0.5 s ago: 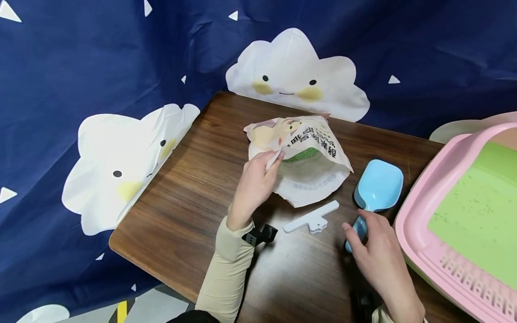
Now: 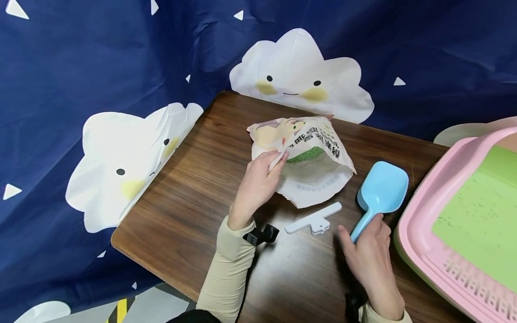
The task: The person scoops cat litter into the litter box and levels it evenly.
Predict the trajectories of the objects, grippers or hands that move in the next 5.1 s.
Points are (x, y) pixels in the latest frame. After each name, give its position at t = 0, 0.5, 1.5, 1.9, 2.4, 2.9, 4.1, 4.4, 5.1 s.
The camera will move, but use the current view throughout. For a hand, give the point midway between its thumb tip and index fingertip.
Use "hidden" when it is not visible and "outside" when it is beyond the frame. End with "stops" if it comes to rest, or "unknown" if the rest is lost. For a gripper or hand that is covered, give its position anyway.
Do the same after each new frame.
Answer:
light blue plastic scoop: (379, 196) (377, 195) (374, 174) (392, 139) (399, 156) (389, 176) (333, 182) (330, 180) (321, 177)
left hand: (289, 164) (289, 163) (290, 162) (290, 162) (294, 152) (294, 147) stops
right hand: (368, 220) (365, 219) (372, 196) (391, 172) (433, 196) (440, 217) (369, 201) (360, 197) (344, 191)

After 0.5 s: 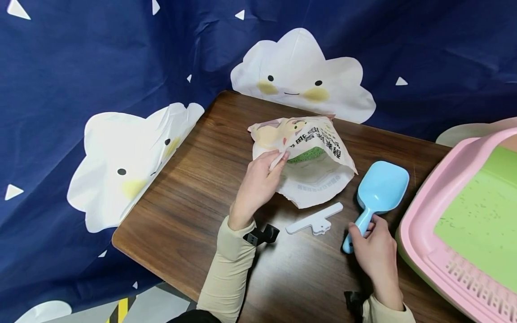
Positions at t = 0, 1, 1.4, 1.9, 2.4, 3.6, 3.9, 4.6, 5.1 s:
light blue plastic scoop: (378, 196) (375, 175) (393, 139) (401, 156) (390, 177) (335, 182) (331, 181) (322, 177) (322, 176)
left hand: (290, 163) (291, 163) (291, 162) (295, 153) (295, 148) stops
right hand: (366, 219) (373, 196) (393, 173) (435, 197) (442, 218) (370, 202) (362, 197) (345, 191) (345, 188)

